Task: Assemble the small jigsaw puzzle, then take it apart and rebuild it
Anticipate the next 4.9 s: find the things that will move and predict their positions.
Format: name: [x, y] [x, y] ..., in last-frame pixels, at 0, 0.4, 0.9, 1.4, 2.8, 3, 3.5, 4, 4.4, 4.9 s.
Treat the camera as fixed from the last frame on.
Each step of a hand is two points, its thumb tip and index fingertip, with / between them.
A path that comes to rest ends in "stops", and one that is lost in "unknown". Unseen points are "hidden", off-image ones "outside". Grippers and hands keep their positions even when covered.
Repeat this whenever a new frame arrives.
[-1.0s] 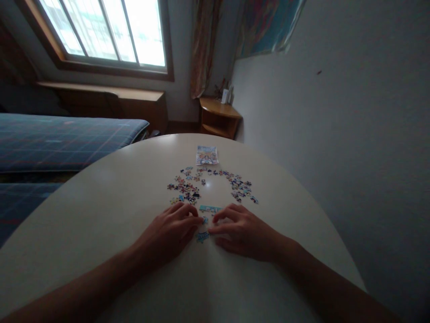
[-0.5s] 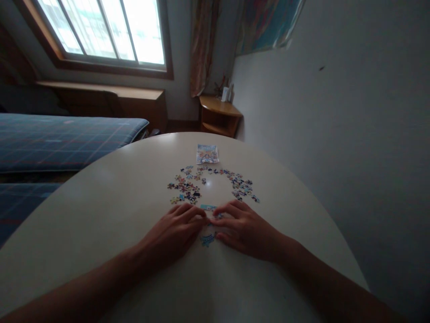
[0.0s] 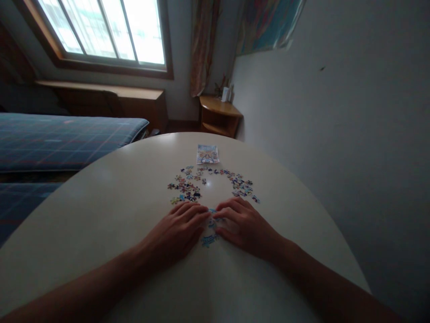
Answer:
small cluster of joined blue jigsaw pieces: [208, 240] [208, 240] [208, 240] [208, 240] [208, 240] [209, 237] [214, 227] [214, 224] [217, 222] [218, 222]
left hand: [202, 225]/[213, 217] [202, 229]/[211, 227] [202, 229]/[214, 225] [202, 229]/[214, 226] [199, 226]/[210, 219] [199, 226]/[211, 217] [200, 228]/[211, 221] stops
right hand: [217, 229]/[213, 220] [217, 229]/[215, 223] [219, 228]/[215, 222] [221, 224]/[217, 220] [216, 241]/[213, 234] [217, 241]/[216, 237] [221, 231]/[220, 227] [221, 228]/[220, 225] [224, 226]/[224, 223] [226, 225]/[225, 223]

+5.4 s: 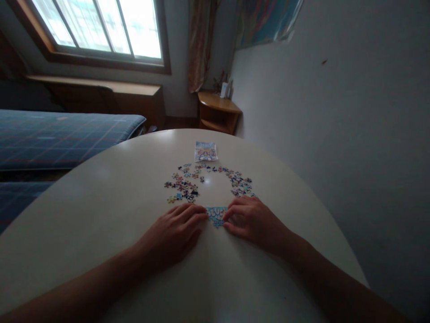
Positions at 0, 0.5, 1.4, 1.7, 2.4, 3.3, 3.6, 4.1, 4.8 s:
blue jigsaw section with straight edge: [215, 210] [214, 210] [216, 211] [216, 210] [216, 210] [211, 211] [208, 211] [207, 213] [203, 215]
left hand: [199, 228]/[210, 221] [198, 226]/[209, 221] [197, 227]/[208, 221] [198, 230]/[214, 221] [202, 232]/[216, 224] [200, 230]/[212, 220] [189, 202]/[193, 195] [187, 175]/[187, 177] [188, 182]/[188, 184]
right hand: [226, 225]/[224, 222] [221, 232]/[219, 226] [229, 225]/[228, 221] [230, 225]/[229, 221] [228, 226]/[221, 224] [223, 227]/[218, 225] [222, 227]/[219, 224] [221, 230]/[216, 226] [220, 236]/[210, 228]

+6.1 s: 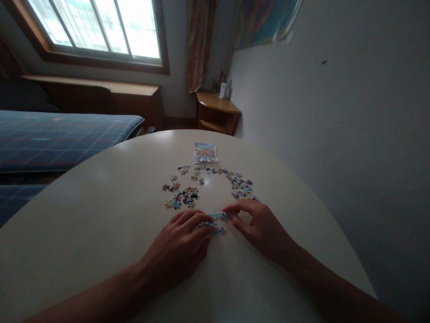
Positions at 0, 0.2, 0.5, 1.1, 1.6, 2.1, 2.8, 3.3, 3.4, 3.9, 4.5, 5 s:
multicolored jigsaw piece: [223, 216] [223, 217] [224, 219] [221, 220] [220, 221] [221, 221] [221, 221] [221, 222] [220, 222] [219, 224] [220, 226] [222, 222]
right hand: [229, 215]/[222, 213] [228, 216]/[223, 216] [229, 218]/[223, 218] [226, 220]/[220, 221] [225, 221]/[218, 218] [227, 225]/[219, 218] [225, 226]/[222, 220] [224, 227]/[224, 223] [224, 227]/[223, 223] [223, 229]/[221, 227] [224, 229]/[223, 227] [227, 221]/[221, 220]

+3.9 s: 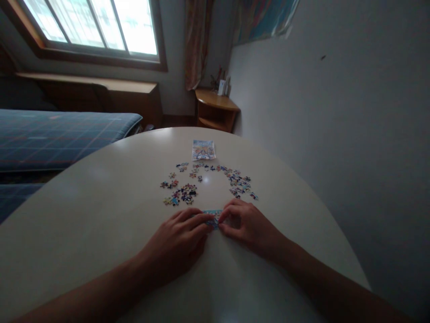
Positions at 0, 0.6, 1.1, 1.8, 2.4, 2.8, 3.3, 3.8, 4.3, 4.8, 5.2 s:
left hand: [204, 233]/[215, 231] [204, 233]/[215, 231] [203, 233]/[215, 232] [203, 233]/[215, 232] [203, 233]/[215, 231] [203, 234]/[216, 231] [203, 234]/[215, 230] [202, 235]/[214, 231] [203, 235]/[212, 233] [203, 236]/[214, 235] [196, 218]/[200, 203]
right hand: [222, 226]/[219, 223] [222, 226]/[221, 223] [225, 217]/[219, 217] [221, 216]/[214, 215] [221, 217]/[215, 215] [221, 218]/[214, 217] [220, 220]/[215, 218] [227, 220]/[218, 221] [232, 211]/[223, 211] [230, 212]/[222, 215] [227, 206]/[223, 194]

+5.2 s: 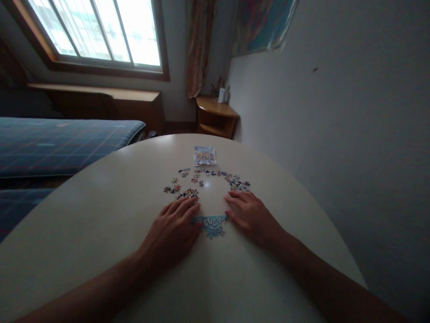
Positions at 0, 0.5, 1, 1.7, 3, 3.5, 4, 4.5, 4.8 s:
left hand: [198, 221]/[201, 206] [188, 210]/[188, 199] [187, 211]/[192, 205] [173, 198]/[173, 185] [203, 191]/[203, 174] [206, 229]/[221, 203] [206, 253]/[222, 233] [203, 244]/[215, 227] [204, 246]/[218, 227]
right hand: [228, 210]/[224, 198] [227, 208]/[224, 199] [226, 212]/[221, 201] [225, 214]/[219, 203] [222, 216]/[218, 204] [225, 212]/[218, 200] [226, 212]/[217, 200] [227, 225]/[220, 222] [226, 227]/[223, 223]

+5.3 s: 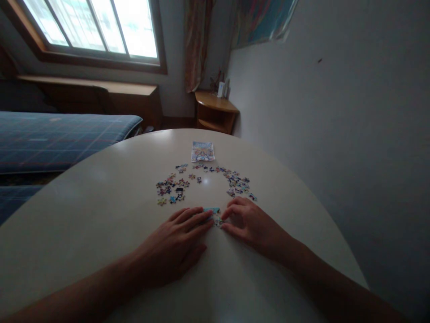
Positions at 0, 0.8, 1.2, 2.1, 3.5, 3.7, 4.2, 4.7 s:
pale patterned jigsaw piece: [219, 222] [218, 222] [219, 222] [219, 223] hidden hidden [203, 227] [204, 228]
left hand: [202, 245]/[219, 224] [202, 245]/[217, 224] [202, 245]/[219, 227] [202, 245]/[219, 228] [198, 232]/[211, 210] [193, 224]/[200, 209] [194, 234]/[201, 237] [197, 235]/[202, 236]
right hand: [223, 226]/[222, 222] [222, 226]/[221, 223] [222, 227]/[221, 222] [221, 230]/[221, 223] [219, 227]/[207, 203] [219, 228]/[210, 213] stops

